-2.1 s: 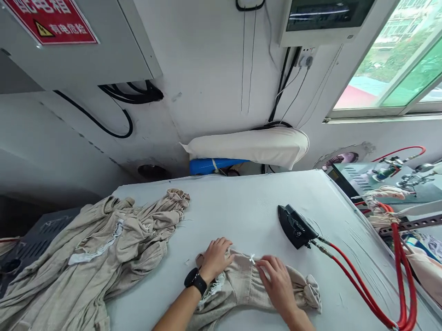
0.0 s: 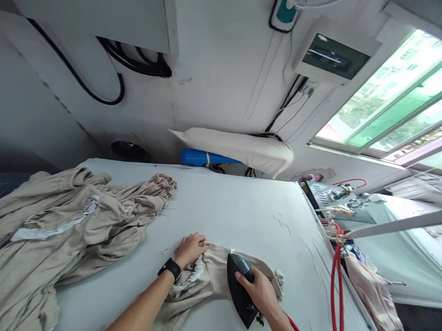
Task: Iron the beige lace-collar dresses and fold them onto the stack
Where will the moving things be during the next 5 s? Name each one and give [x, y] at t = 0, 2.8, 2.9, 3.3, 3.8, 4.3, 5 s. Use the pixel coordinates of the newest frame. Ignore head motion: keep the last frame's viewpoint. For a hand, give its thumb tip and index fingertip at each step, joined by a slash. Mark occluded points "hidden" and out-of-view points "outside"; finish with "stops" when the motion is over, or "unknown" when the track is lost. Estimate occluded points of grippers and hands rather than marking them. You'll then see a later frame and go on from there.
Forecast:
black steam iron: [242, 288] [322, 286] stops
beige lace-collar dress: [207, 285] [207, 293] [207, 293] [211, 312] [218, 247] [211, 276] [210, 269]
left hand: [206, 247]/[205, 246] outside outside [152, 293]/[141, 304] [139, 284]/[135, 271] outside outside

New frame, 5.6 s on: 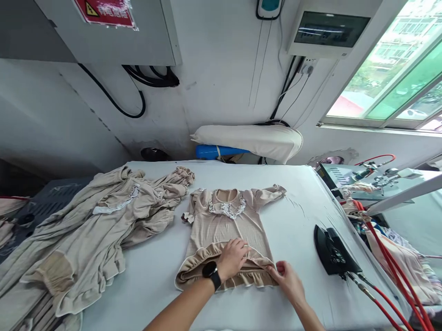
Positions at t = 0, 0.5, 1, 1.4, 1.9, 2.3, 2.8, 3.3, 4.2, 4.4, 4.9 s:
beige lace-collar dress: [227, 234] [231, 234] [230, 237] [231, 237] [230, 235] [231, 239] [231, 243] [233, 247] [232, 254] stops
left hand: [246, 259]/[250, 253] [254, 278]/[254, 280] [255, 291]/[256, 289] [253, 299]/[259, 295] [229, 280]/[240, 270] [222, 285]/[230, 280] [222, 289]/[225, 290] [211, 271]/[213, 272] [177, 289]/[182, 284] [180, 287]/[184, 282] [176, 281]/[181, 279]
right hand: [270, 266]/[276, 265] [279, 275]/[276, 270] [282, 281]/[277, 271] [279, 273]/[280, 275] [277, 275]/[278, 277] [283, 283]/[280, 276] [261, 281]/[265, 286] [235, 291]/[231, 293] [212, 287]/[215, 289] [210, 293]/[212, 292] [211, 293]/[212, 293]

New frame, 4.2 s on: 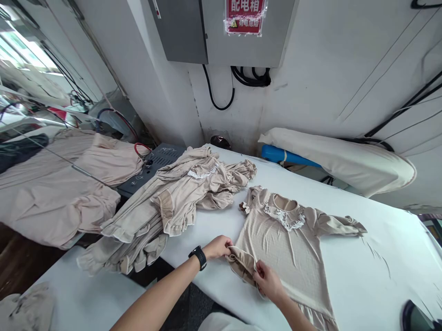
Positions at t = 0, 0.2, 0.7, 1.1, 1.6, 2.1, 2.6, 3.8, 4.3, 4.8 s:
black steam iron: [420, 318] [420, 318] [420, 318] [420, 318] [420, 318] [420, 318] [420, 318] [420, 318] [420, 318] [353, 308]
beige lace-collar dress: [285, 256] [285, 256] [285, 254] [285, 253] [284, 253] [283, 254] [283, 256] [287, 244] stops
right hand: [256, 272]/[258, 275] [253, 276]/[255, 277] [254, 277]/[255, 277] [257, 265]/[256, 269] [257, 278]/[259, 279] [256, 279]/[257, 278] [255, 289]/[247, 273] [347, 320]/outside [398, 325]/[399, 322] unknown

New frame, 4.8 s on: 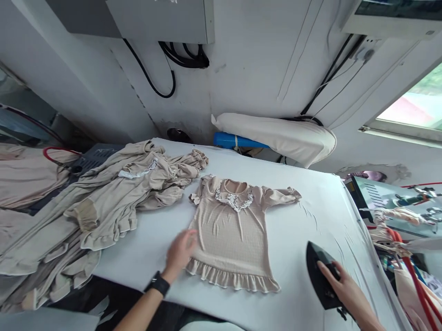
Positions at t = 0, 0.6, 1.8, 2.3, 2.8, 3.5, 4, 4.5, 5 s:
black steam iron: [290, 271] [236, 278] [330, 251] [330, 251] [330, 251] [330, 251] [330, 251] [326, 245] [333, 253]
beige lace-collar dress: [232, 235] [228, 235] [226, 235] [222, 266] [222, 266] [231, 256] [234, 253] [236, 262] [235, 272]
left hand: [201, 242]/[202, 239] [167, 259]/[161, 268] [175, 244]/[178, 238] [165, 224]/[168, 229] [181, 226]/[187, 226] [224, 221]/[226, 223] [242, 218]/[241, 219] [244, 218]/[241, 217] [244, 222]/[239, 217]

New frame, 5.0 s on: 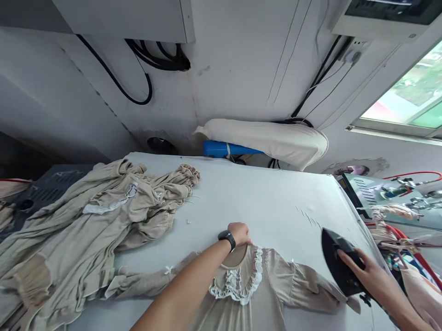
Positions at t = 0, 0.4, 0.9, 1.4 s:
black steam iron: [343, 263] [234, 278] [250, 249] [243, 268]
beige lace-collar dress: [245, 303] [272, 285] [225, 299] [207, 301]
left hand: [250, 245]/[243, 241] [252, 246]/[245, 237] [206, 257]/[214, 254] [213, 251]/[211, 248]
right hand: [336, 250]/[342, 249] [223, 271]/[227, 270] [241, 239]/[245, 238] [229, 273]/[233, 269]

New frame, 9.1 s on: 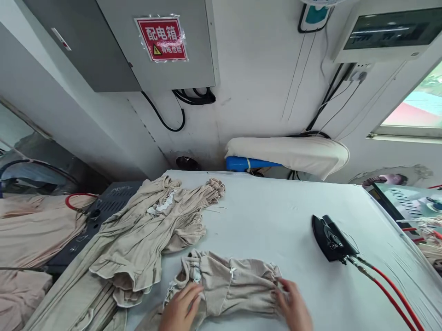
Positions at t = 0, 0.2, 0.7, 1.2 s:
beige lace-collar dress: [221, 290] [228, 290] [256, 286] [259, 285]
left hand: [204, 288]/[210, 284] [221, 267]/[222, 262] [241, 260]/[242, 261] [238, 257]/[240, 259]
right hand: [274, 292]/[274, 283] [275, 278]/[281, 276] [315, 278]/[317, 274] [275, 271]/[274, 269]

